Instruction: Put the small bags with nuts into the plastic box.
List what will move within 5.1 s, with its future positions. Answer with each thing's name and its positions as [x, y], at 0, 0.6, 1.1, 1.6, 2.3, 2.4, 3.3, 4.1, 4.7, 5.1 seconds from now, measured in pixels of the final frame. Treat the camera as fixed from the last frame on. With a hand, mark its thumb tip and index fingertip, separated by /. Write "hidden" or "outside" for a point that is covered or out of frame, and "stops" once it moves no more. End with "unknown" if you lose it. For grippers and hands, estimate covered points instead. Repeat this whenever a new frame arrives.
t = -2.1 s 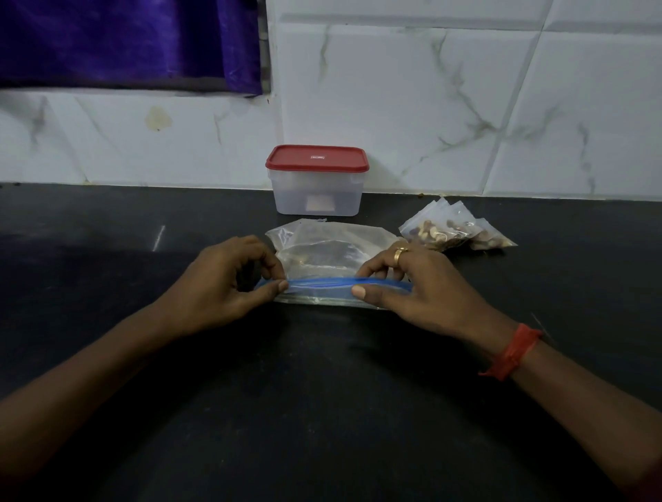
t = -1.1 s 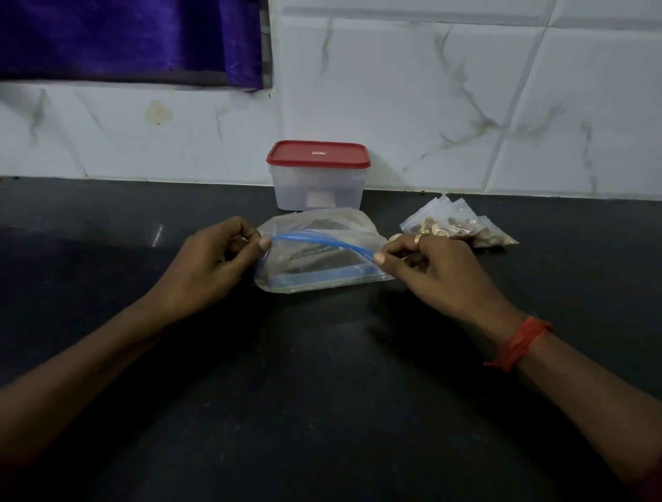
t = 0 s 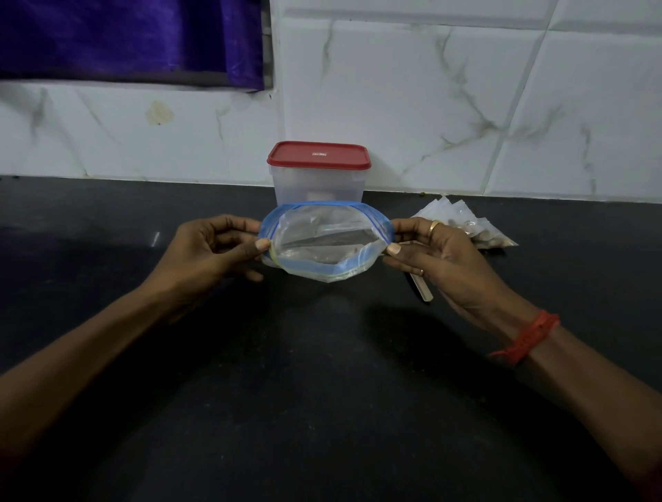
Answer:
large clear zip bag with blue seal: [326, 240] [327, 245] [326, 256] [324, 254] [302, 271] [303, 272] [304, 273] [295, 265] [288, 278] [309, 272]
left hand: [269, 242]/[265, 235] [259, 236]/[256, 238] [266, 259]/[255, 254] [274, 259]/[262, 275] [320, 192]/[309, 218] [320, 201]/[309, 221] [301, 200]/[300, 212] [221, 295]/[216, 296] [208, 246]/[211, 242] [302, 281]/[307, 256]
right hand: [388, 251]/[381, 232] [388, 253]/[393, 239] [391, 266]/[394, 253] [398, 265]/[393, 255] [409, 249]/[397, 243] [410, 251]/[399, 244] [411, 265]/[405, 249] [297, 324]/[302, 312] [335, 287]/[327, 269] [321, 306]/[327, 283]

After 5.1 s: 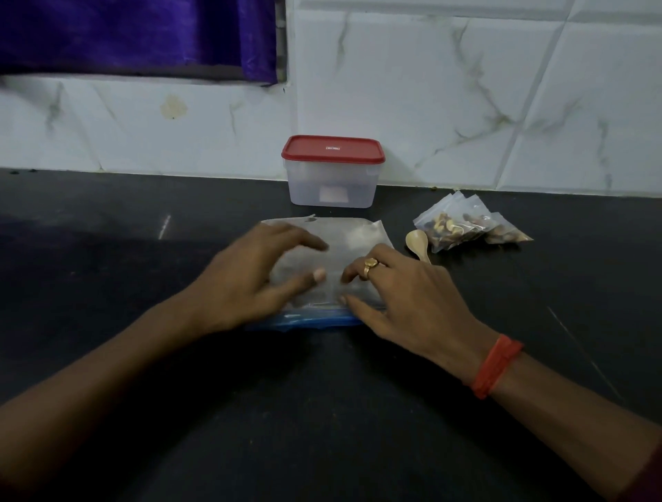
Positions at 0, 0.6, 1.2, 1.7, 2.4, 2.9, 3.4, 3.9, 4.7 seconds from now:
large clear zip bag with blue seal: [329, 265] [334, 264] [331, 258] [336, 257] [333, 259] [336, 264] [340, 263] [343, 267] [347, 250]
left hand: [324, 273]/[327, 249] [310, 316]/[315, 299] [284, 294]/[290, 280] [273, 299]/[279, 288] [271, 281]/[271, 276] [275, 281]/[273, 270] [277, 275]/[273, 260] [279, 264]/[277, 270] [275, 250]/[279, 245]
right hand: [341, 299]/[345, 276] [359, 305]/[354, 283] [381, 286]/[372, 279] [393, 303]/[389, 289] [399, 281]/[391, 277] [404, 277]/[397, 270] [408, 269]/[400, 263] [407, 265]/[395, 240] [419, 234]/[417, 227]

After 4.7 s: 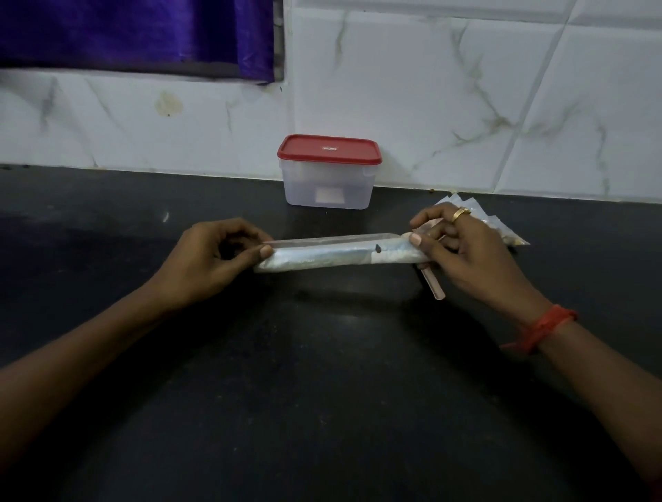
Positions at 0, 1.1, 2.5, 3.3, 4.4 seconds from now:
large clear zip bag with blue seal: [339, 252] [451, 165] [457, 185] stops
small wooden spoon: [430, 279] [430, 279] [430, 279] [423, 258] [389, 178]
left hand: [267, 251]/[271, 246] [404, 164]/[402, 155] [402, 190]/[405, 186] [350, 232]/[356, 216] [325, 224]/[326, 208]
right hand: [414, 237]/[412, 229] [508, 160]/[515, 154] [508, 186]/[484, 182] [421, 281]/[435, 264] [397, 193]/[404, 186]

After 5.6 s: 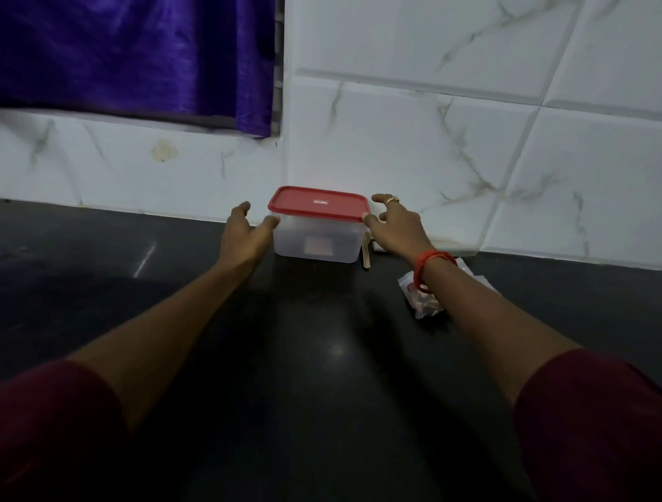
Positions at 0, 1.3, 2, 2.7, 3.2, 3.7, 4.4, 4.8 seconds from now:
clear plastic box: [318, 237] [340, 393] [327, 444] [345, 411] [344, 404] [340, 379] [336, 385] [340, 395]
red plastic lid: [320, 203] [343, 316] [324, 391] [364, 348] [389, 362] [466, 274] [502, 385] [506, 418]
left hand: [275, 214]/[248, 202] [236, 378]/[232, 320] outside/[221, 306] [287, 445]/[274, 335] [282, 432]/[275, 351] [289, 443]/[275, 326] [289, 455]/[274, 328] [285, 481]/[274, 325]
right hand: [366, 213]/[374, 199] [458, 373]/[446, 327] [361, 410]/[360, 344] [211, 395]/[258, 332] [208, 333]/[256, 331] [497, 118]/[480, 210] [578, 332]/[558, 340] [565, 351]/[557, 361]

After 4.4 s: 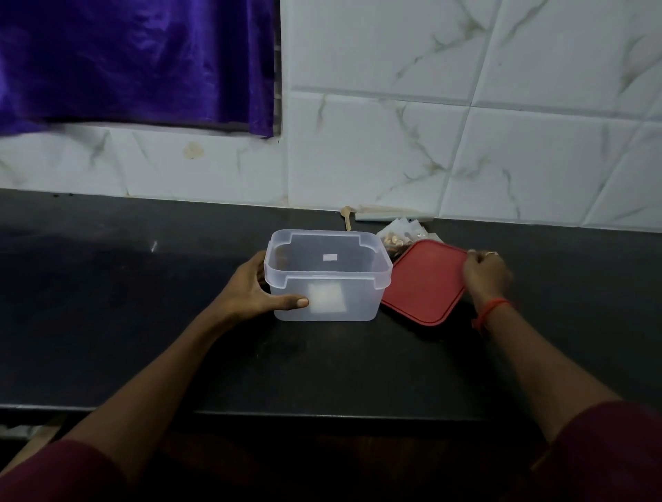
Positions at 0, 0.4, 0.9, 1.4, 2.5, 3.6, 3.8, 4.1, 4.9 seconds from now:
red plastic lid: [426, 282] [428, 298] stops
small bag of nuts: [393, 238] [393, 238] [393, 238] [393, 238] [345, 200] [308, 266] stops
small bag of nuts: hidden hidden [410, 233] [410, 233] [387, 196] [353, 261] stops
left hand: [305, 299]/[291, 252] [304, 300]/[291, 248] [256, 202]/[284, 248] [372, 210]/[365, 214] [341, 182]/[340, 183] [323, 231]/[315, 221] [343, 218]/[335, 216] [380, 221]/[376, 219] [401, 226]/[402, 226]
right hand: [474, 251]/[467, 260] [468, 264]/[467, 273] [424, 237]/[420, 234] [404, 216]/[401, 210] [399, 171]/[392, 171] [369, 214]/[373, 209] [409, 200]/[407, 197] [434, 211]/[427, 209] [421, 227]/[416, 224]

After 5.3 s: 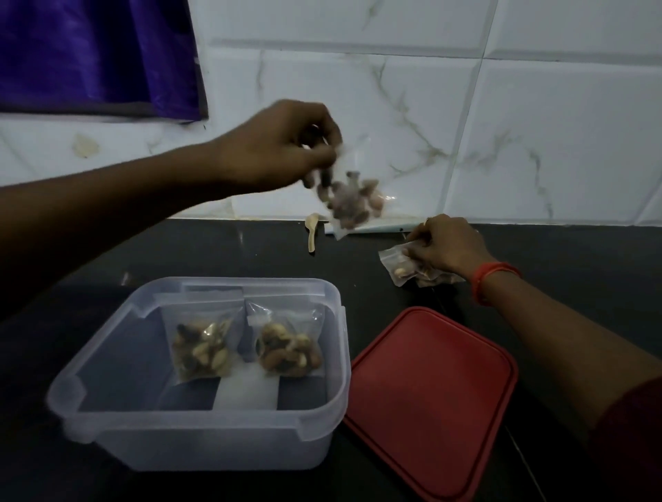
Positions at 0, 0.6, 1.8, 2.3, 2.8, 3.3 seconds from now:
clear plastic box: [207, 381] [207, 381] [207, 381] [207, 381] [222, 380] [230, 377]
small bag of nuts: [352, 195] [178, 325] [190, 349] [194, 341] stops
small bag of nuts: [405, 265] [405, 262] [251, 359] stops
small bag of nuts: [445, 277] [445, 277] [445, 277] [445, 277] [418, 271] [359, 254]
left hand: [327, 154]/[337, 154] [169, 305]/[205, 278] [186, 312]/[194, 304] [118, 247]/[183, 266] [74, 272]/[183, 285] [118, 255]/[198, 295]
right hand: [407, 245]/[405, 239] [412, 234]/[415, 227] [263, 328]/[257, 310] [410, 223]/[408, 230] [427, 262]/[433, 269] [381, 234]/[387, 224]

